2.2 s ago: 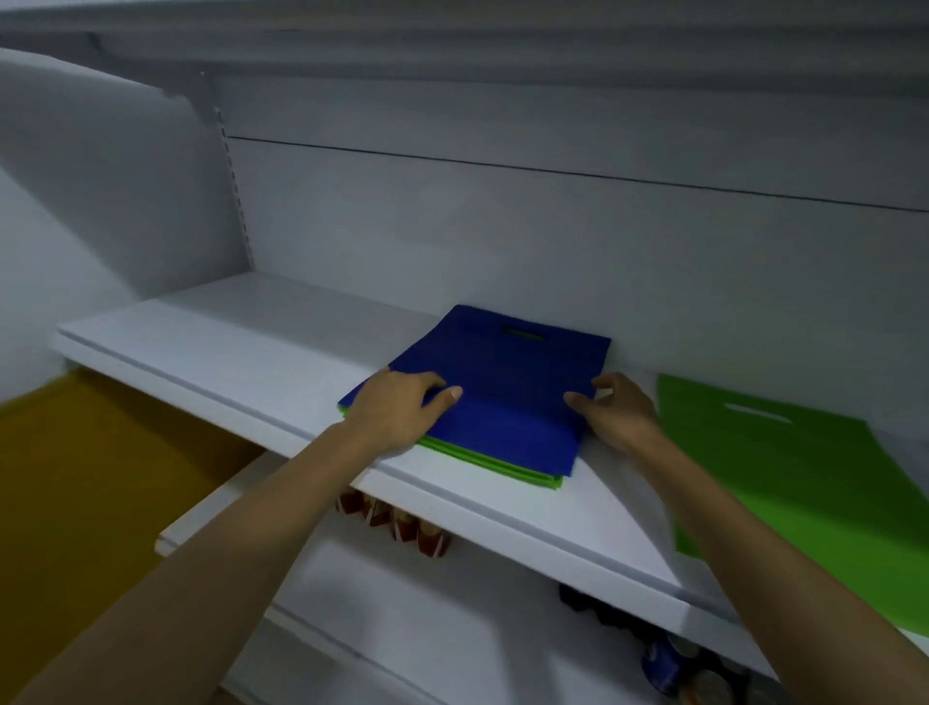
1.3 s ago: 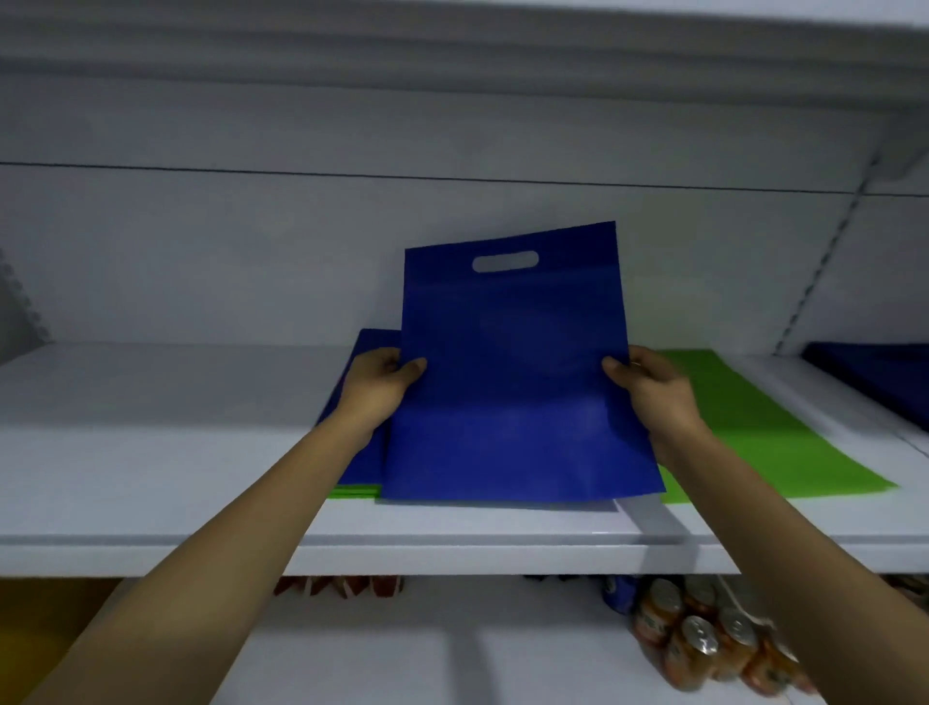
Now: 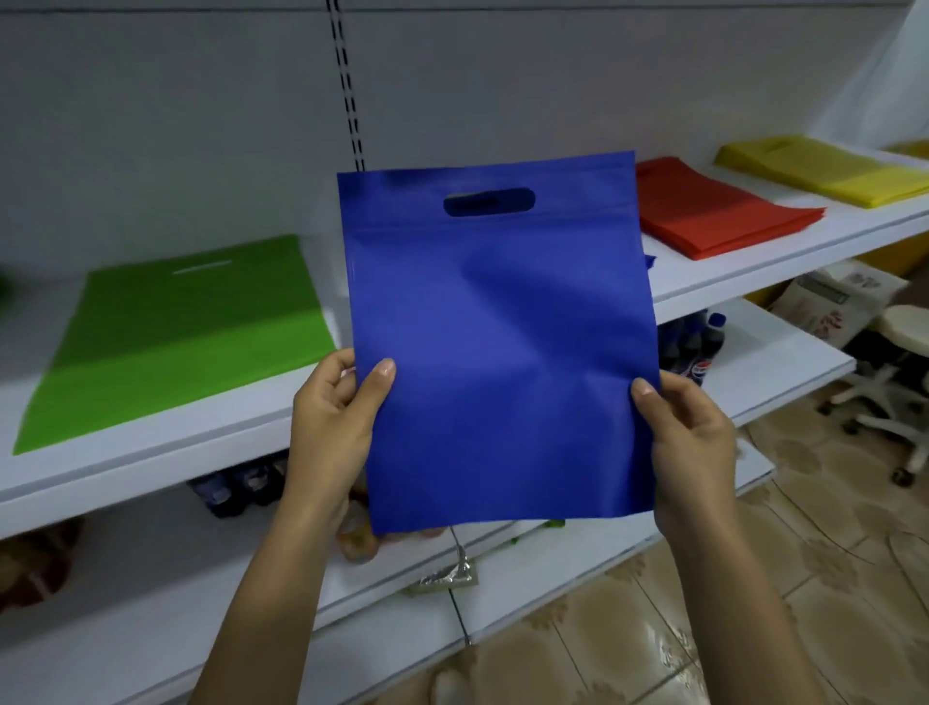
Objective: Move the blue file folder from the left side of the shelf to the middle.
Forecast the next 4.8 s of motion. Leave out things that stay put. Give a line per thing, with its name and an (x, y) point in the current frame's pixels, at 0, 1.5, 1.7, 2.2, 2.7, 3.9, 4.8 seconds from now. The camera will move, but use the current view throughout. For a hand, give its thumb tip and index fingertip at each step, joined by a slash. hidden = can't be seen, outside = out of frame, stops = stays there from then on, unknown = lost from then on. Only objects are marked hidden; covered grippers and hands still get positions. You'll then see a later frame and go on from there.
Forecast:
blue flat bag with handle slot: (502, 346) (478, 299) (478, 294) (476, 287) (465, 284) hidden hidden
left hand: (387, 361)/(388, 357) (489, 223)/(450, 219) (549, 277)/(476, 241) (549, 284)/(479, 244) (552, 293)/(477, 262) outside outside
right hand: (640, 380)/(631, 374) (600, 224)/(602, 211) (620, 246)/(607, 214) (630, 262)/(607, 233) (627, 266)/(606, 244) (1, 500)/outside outside

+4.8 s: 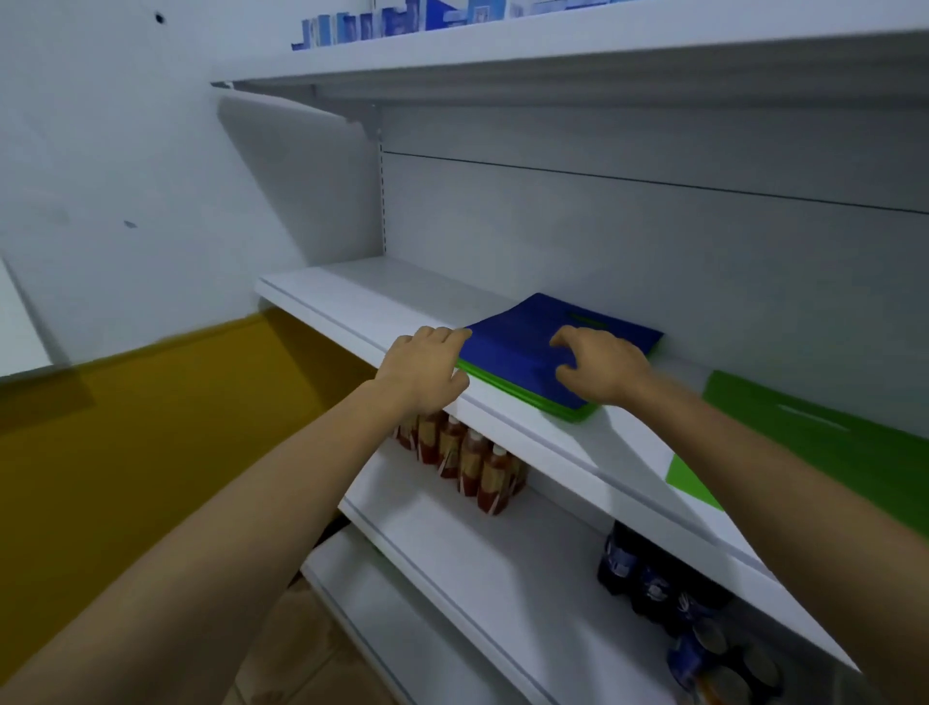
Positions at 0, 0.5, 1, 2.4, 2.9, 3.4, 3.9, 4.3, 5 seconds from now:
blue flat bag with handle slot: (540, 345) (551, 351) (566, 360) (648, 325) outside outside outside outside outside
left hand: (462, 366)/(467, 323) (525, 350)/(514, 322) (521, 358)/(522, 347) (561, 302)/(559, 312) (794, 388)/(771, 416) outside outside outside outside
right hand: (562, 364)/(554, 336) (580, 374)/(590, 363) (607, 373)/(643, 361) (747, 342)/(734, 341) outside outside outside outside outside

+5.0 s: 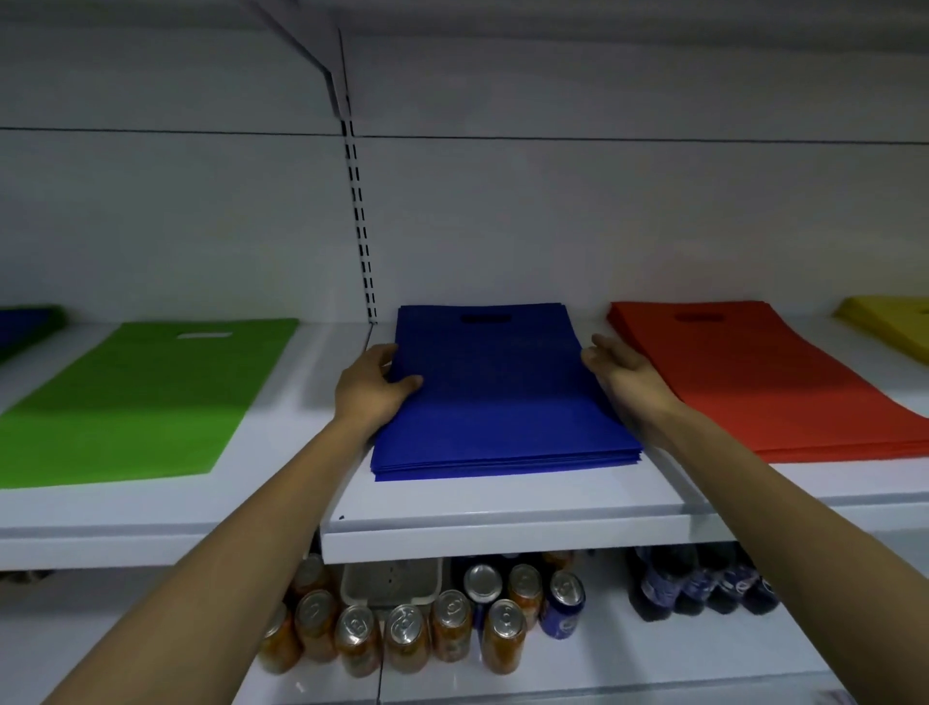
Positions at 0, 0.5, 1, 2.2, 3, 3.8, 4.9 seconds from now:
blue flat bag with handle slot: (496, 381) (495, 382) (499, 383) (499, 382) (415, 359) stops
blue flat bag with handle slot: (20, 326) (20, 326) (20, 326) (20, 326) (20, 326) (20, 326) outside
left hand: (422, 375)/(400, 348) (394, 337)/(377, 332) (453, 411)/(418, 371) (462, 446)/(414, 392) outside outside outside
right hand: (579, 353)/(588, 338) (589, 342)/(593, 334) (577, 425)/(586, 365) (567, 444)/(578, 377) outside outside outside/(14, 350)

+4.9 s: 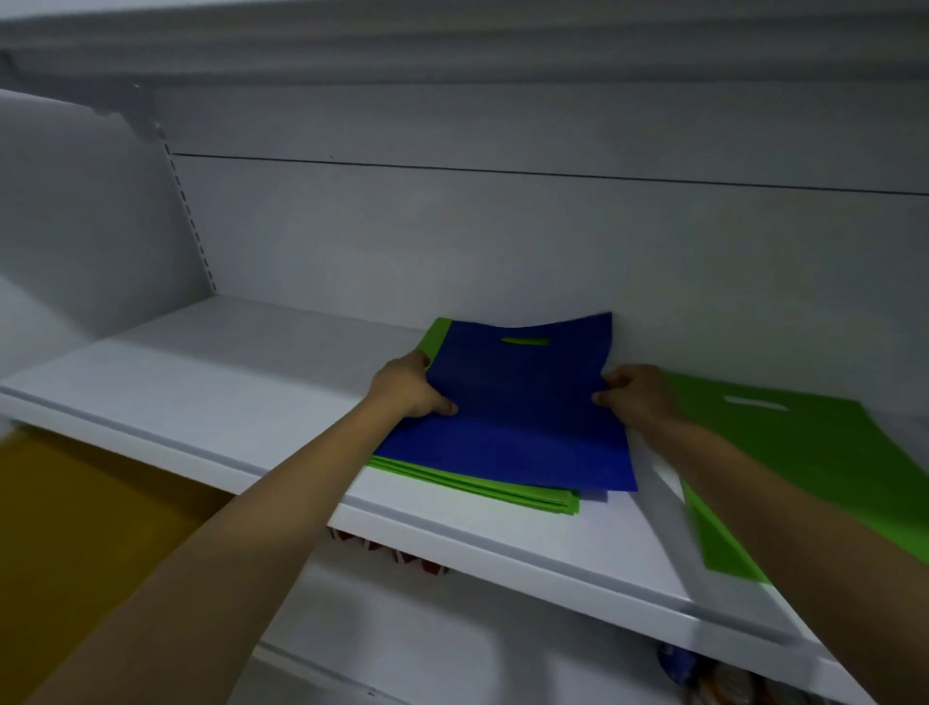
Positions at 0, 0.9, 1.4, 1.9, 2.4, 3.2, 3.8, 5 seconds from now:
blue flat bag with handle slot: (515, 407) (697, 400) outside outside outside outside outside outside
left hand: (457, 409)/(424, 358) (602, 365)/(588, 360) outside outside outside outside outside (595, 688)/(535, 571)
right hand: (592, 399)/(599, 389) (835, 385)/(841, 386) outside outside outside outside outside (727, 627)/(677, 534)

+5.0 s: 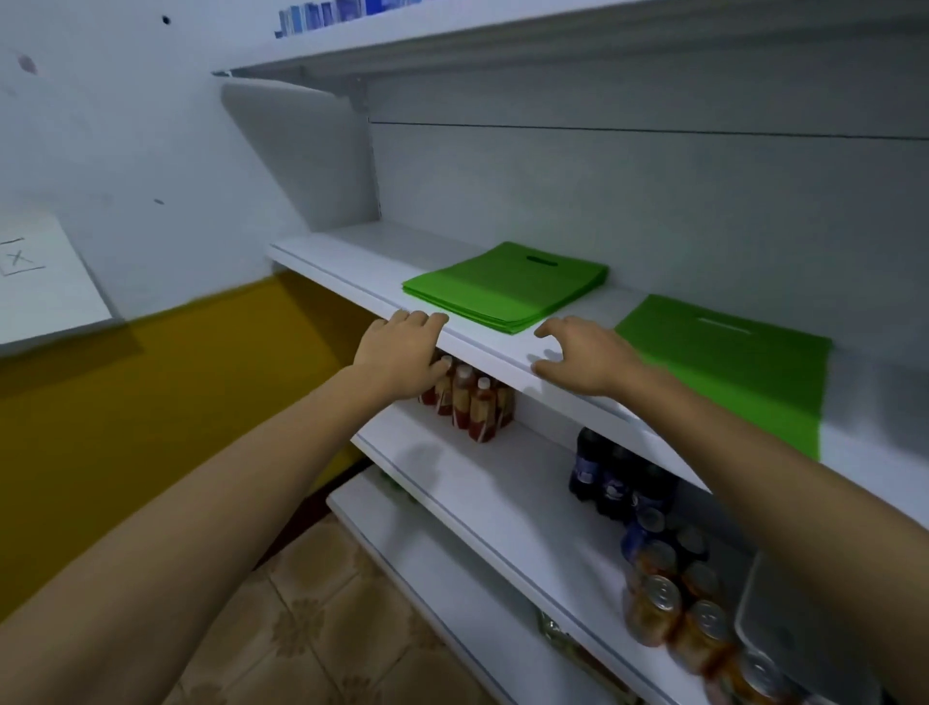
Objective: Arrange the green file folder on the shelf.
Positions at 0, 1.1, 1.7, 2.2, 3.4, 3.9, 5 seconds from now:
green flat bag with handle slot: (508, 282) (508, 294) (509, 291) (548, 272) (694, 358) (691, 356) (667, 338)
left hand: (450, 353)/(444, 306) (470, 275)/(468, 258) (469, 274)/(461, 255) (493, 270)/(487, 239) (611, 372)/(642, 326) (607, 373)/(631, 342) (569, 284)/(578, 263)
right hand: (534, 361)/(537, 326) (548, 299)/(574, 289) (552, 292)/(554, 296) (594, 271)/(598, 267) (776, 393)/(797, 376) (777, 387)/(798, 373) (653, 308)/(666, 293)

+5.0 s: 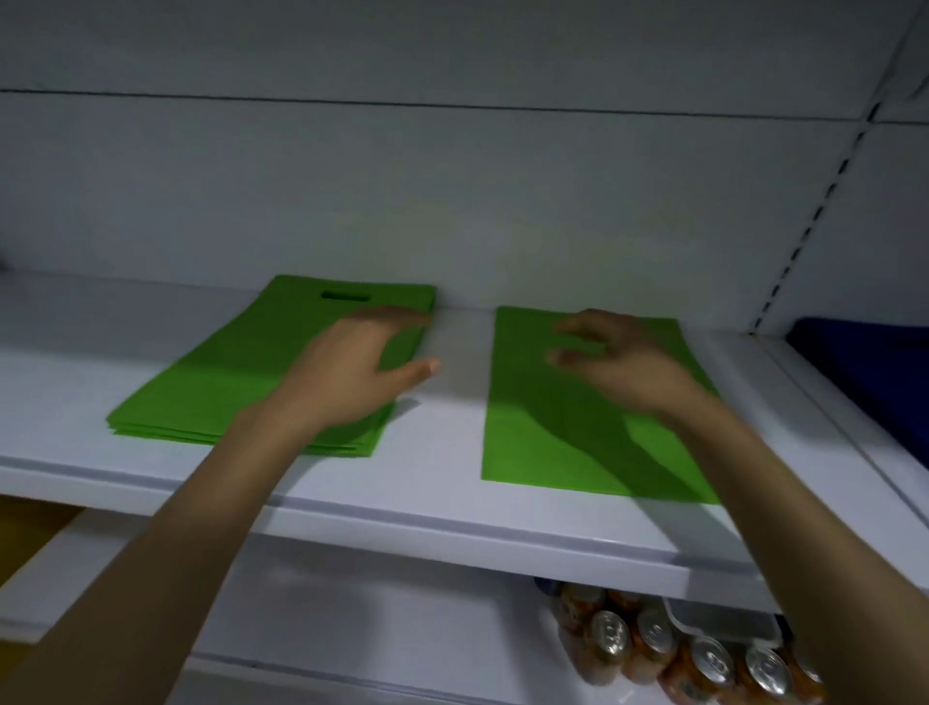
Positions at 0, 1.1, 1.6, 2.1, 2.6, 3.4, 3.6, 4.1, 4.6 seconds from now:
green flat bag with handle slot: (290, 360) (362, 362) (386, 353) (521, 375) (597, 417) (594, 406) (598, 406) (598, 403) (575, 404)
left hand: (442, 363)/(427, 314) (250, 361)/(224, 342) (278, 327)/(247, 301) (424, 332)/(405, 313) (518, 371)/(512, 350) (504, 383)/(498, 362) (519, 394)/(509, 369) (515, 391)/(506, 370) (459, 360)/(475, 357)
right hand: (549, 355)/(550, 328) (381, 328)/(410, 342) (415, 283)/(412, 277) (630, 306)/(637, 306) (720, 372)/(731, 356) (698, 388)/(714, 381) (707, 385)/(715, 382) (689, 434)/(699, 420) (559, 372)/(565, 357)

